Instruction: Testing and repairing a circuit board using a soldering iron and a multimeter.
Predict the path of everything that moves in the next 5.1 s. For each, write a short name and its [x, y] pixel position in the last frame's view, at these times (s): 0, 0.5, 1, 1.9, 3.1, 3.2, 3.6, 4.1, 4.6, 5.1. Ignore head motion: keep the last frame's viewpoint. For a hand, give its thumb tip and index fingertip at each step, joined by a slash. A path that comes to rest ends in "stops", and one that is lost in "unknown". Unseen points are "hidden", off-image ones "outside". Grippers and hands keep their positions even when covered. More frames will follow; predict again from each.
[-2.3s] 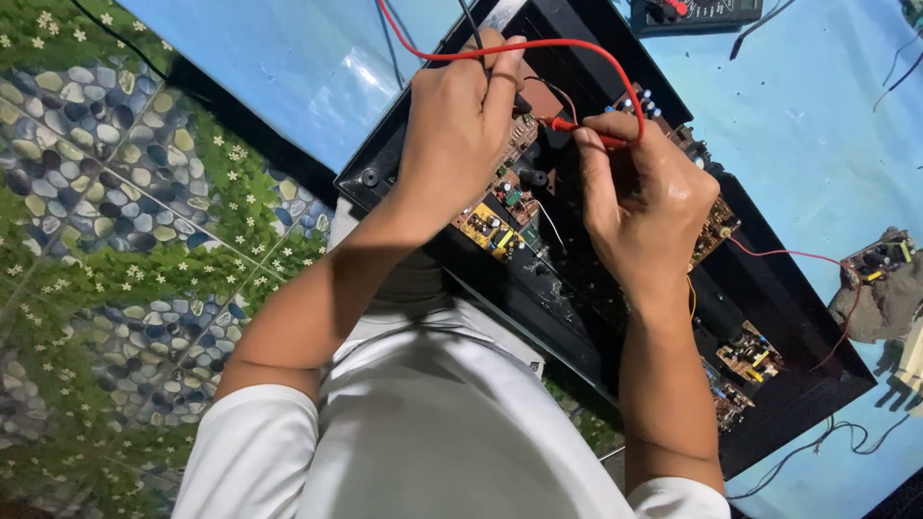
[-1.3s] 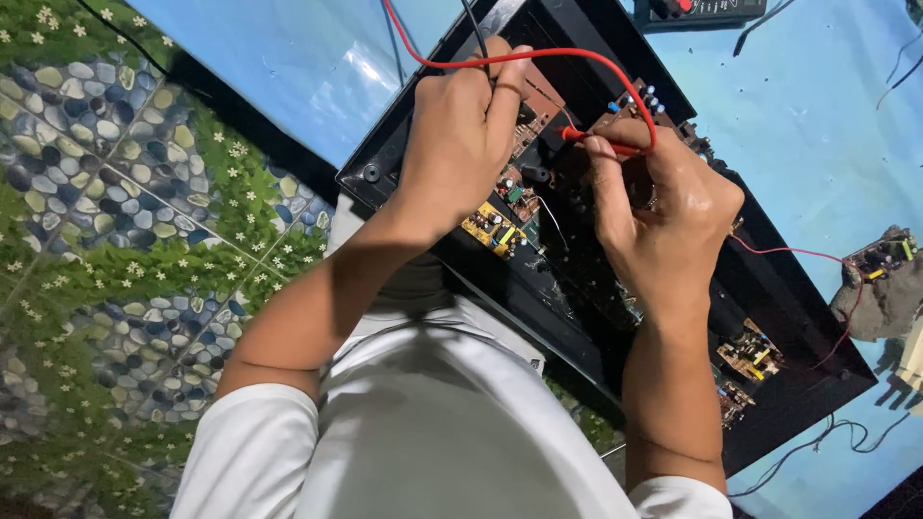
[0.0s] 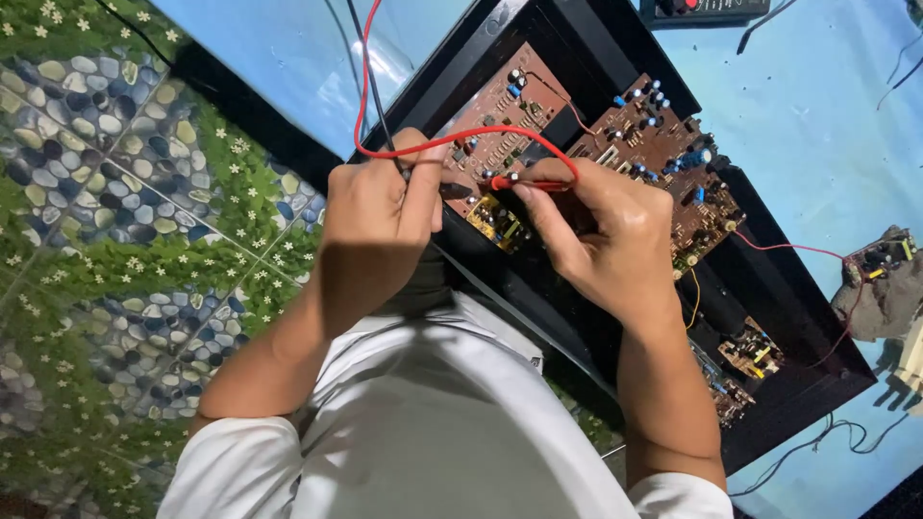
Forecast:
red multimeter probe: [519, 183] [515, 187] [513, 192] [516, 186] [558, 230] [554, 233] [558, 239] [559, 231] [558, 237] [555, 238]
black multimeter probe: [441, 189] [436, 203] [446, 209] [437, 212] [476, 214] [475, 212] [467, 214] [458, 211] [462, 215] [465, 215]
left hand: [437, 153]/[445, 200] [426, 182]/[435, 207] [441, 194]/[445, 201] [429, 197]/[447, 206] [473, 193]/[486, 216] [471, 192]/[483, 214] [465, 188]/[478, 211] [449, 185]/[466, 204] [458, 188]/[472, 218] [463, 188]/[474, 216]
right hand: [527, 189]/[528, 174] [524, 196]/[523, 178] [523, 199]/[523, 181] [529, 194]/[526, 174] [566, 233]/[565, 230] stops

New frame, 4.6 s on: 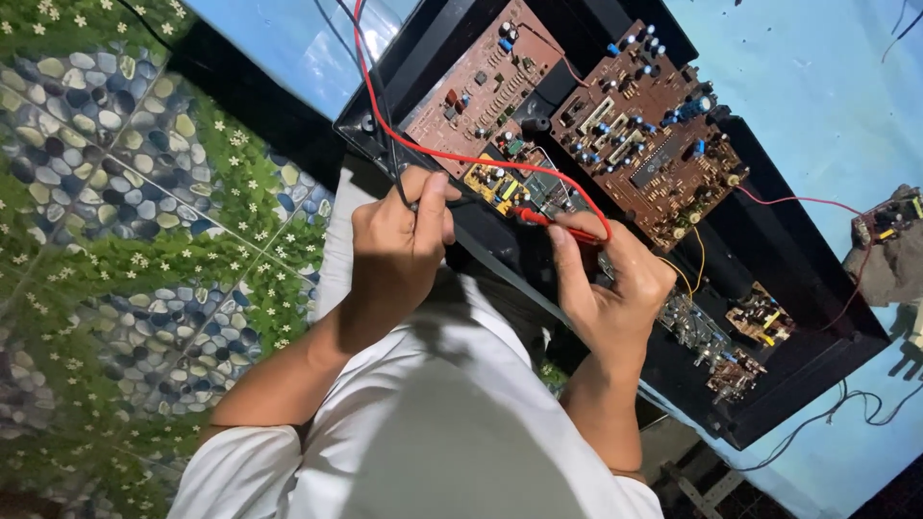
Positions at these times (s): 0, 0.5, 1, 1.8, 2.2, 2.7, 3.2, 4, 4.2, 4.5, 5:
red multimeter probe: [548, 222] [546, 223] [544, 222] [548, 228] [573, 229] [575, 218] [578, 220] [603, 226] [616, 229] [630, 236] [625, 238]
black multimeter probe: [446, 203] [449, 203] [452, 202] [447, 203] [456, 205] [461, 205] [462, 208] [476, 212] [476, 213] [488, 211] [498, 211]
left hand: [439, 176]/[457, 206] [445, 176]/[460, 204] [445, 176]/[463, 203] [442, 176]/[461, 204] [448, 176]/[469, 208] [454, 178]/[473, 207] [454, 178]/[476, 205] [449, 184]/[475, 207] [453, 184]/[471, 206] [464, 182]/[479, 199] [482, 184]/[492, 200]
right hand: [560, 225]/[560, 222] [558, 225]/[557, 219] [552, 225]/[553, 219] [559, 233]/[560, 228] [583, 233]/[585, 228] [587, 217]/[587, 214] [587, 220]/[588, 218] [604, 226]/[608, 219] [618, 229]/[620, 221] [632, 234]/[633, 224] [626, 236]/[628, 230]

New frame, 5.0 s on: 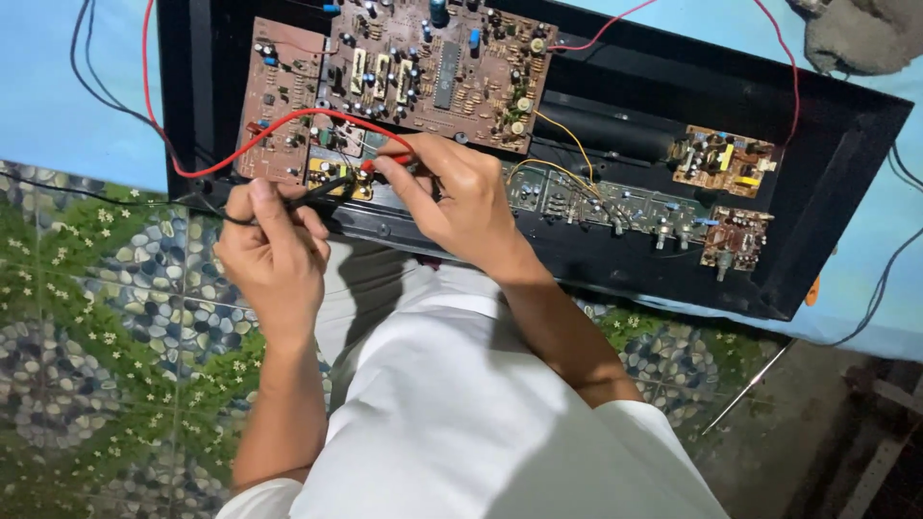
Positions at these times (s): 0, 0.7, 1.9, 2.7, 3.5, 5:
red multimeter probe: [385, 161] [380, 164] [378, 193] [374, 188] [359, 128] [349, 150]
black multimeter probe: [303, 199] [310, 199] [295, 198] [275, 193] [264, 175] [283, 183]
left hand: [253, 187]/[298, 192] [270, 185]/[316, 194] [264, 179]/[309, 186] [249, 176]/[292, 182] [230, 163]/[266, 161] [262, 167]/[288, 169]
right hand: [383, 159]/[383, 153] [378, 159]/[376, 156] [375, 196]/[375, 196] [384, 189]/[378, 187] [371, 119]/[362, 102] [367, 149]/[351, 134]

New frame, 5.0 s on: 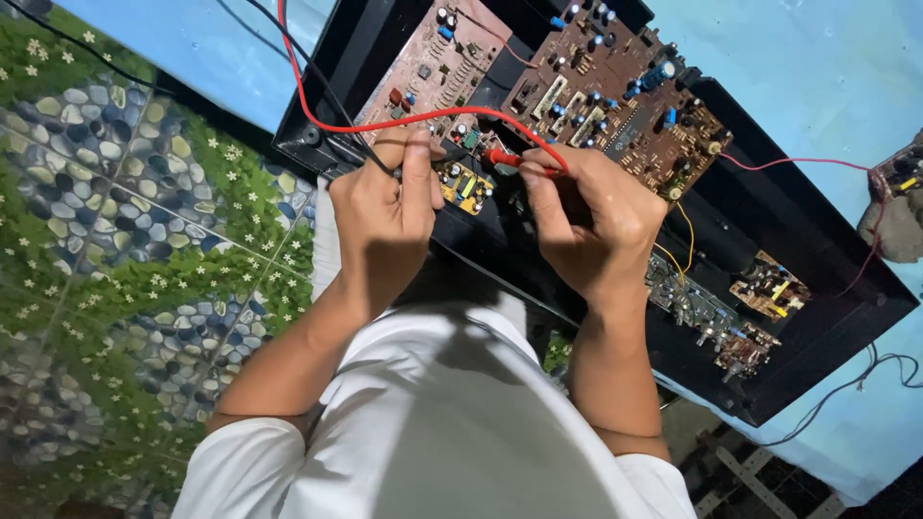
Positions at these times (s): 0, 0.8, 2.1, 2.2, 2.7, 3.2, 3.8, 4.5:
black multimeter probe: [434, 163] [441, 166] [438, 165] [438, 166] [437, 168] [439, 167] [439, 168] [428, 189]
left hand: [424, 140]/[441, 149] [431, 149]/[442, 149] [426, 144]/[445, 164] [424, 144]/[444, 163] [422, 145]/[444, 168] [423, 147]/[444, 164] [426, 148]/[446, 168] [414, 165]/[441, 187]
right hand: [538, 168]/[538, 152] [535, 175]/[536, 156] [530, 168]/[524, 163] [528, 170]/[523, 164] [531, 167]/[524, 165] [531, 169]/[524, 166] [530, 174]/[526, 168] [540, 168]/[539, 164]

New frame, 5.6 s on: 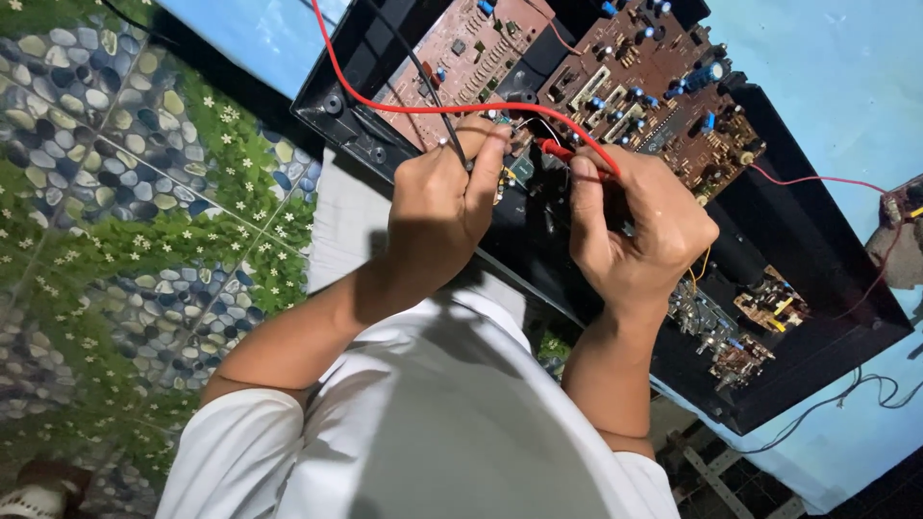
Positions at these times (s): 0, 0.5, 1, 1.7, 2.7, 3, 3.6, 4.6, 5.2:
red multimeter probe: [573, 159] [574, 159] [599, 169] [694, 59] [694, 44] [687, 46] [653, 101] [641, 100] [686, 95]
black multimeter probe: [505, 154] [503, 158] [491, 145] [523, 67] [591, 42] [586, 49] [531, 97] [539, 97] [561, 99]
left hand: [503, 135]/[509, 140] [497, 139]/[506, 145] [484, 121]/[502, 128] [526, 29]/[546, 60] [593, 5]/[602, 36] [584, 11]/[594, 43] [517, 68]/[540, 78] [536, 62]/[548, 86] [556, 68]/[571, 89]
right hand: [583, 159]/[580, 154] [583, 161]/[584, 154] [623, 178]/[624, 157] [731, 55]/[734, 38] [724, 34]/[731, 15] [716, 37]/[722, 24] [687, 85]/[690, 76] [669, 90]/[677, 77] [726, 85]/[726, 79]

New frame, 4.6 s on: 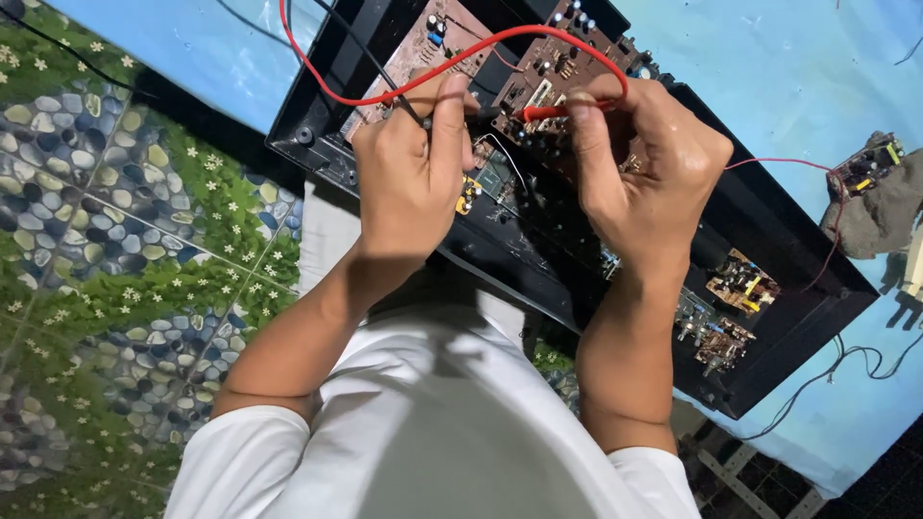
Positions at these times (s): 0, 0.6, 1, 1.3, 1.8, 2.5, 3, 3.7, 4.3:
red multimeter probe: [560, 111] [597, 102] [582, 94] [583, 93] [585, 94] [600, 88] [631, 64] [630, 56] [630, 51]
black multimeter probe: [469, 118] [487, 117] [493, 116] [525, 127] [539, 124] [528, 105] [520, 91] [536, 46] [530, 42]
left hand: [459, 88]/[477, 108] [476, 91]/[495, 108] [487, 92]/[495, 100] [513, 135]/[516, 108] [530, 147]/[530, 130] [527, 148]/[530, 134] [543, 84]/[548, 60] [568, 24]/[563, 21] [563, 18]/[551, 29]
right hand: [581, 99]/[585, 87] [628, 89]/[627, 84] [606, 84]/[605, 75] [604, 85]/[611, 63] [600, 83]/[606, 67] [623, 79]/[629, 62] [657, 58]/[663, 47] [652, 54]/[662, 36] [653, 49]/[658, 32]

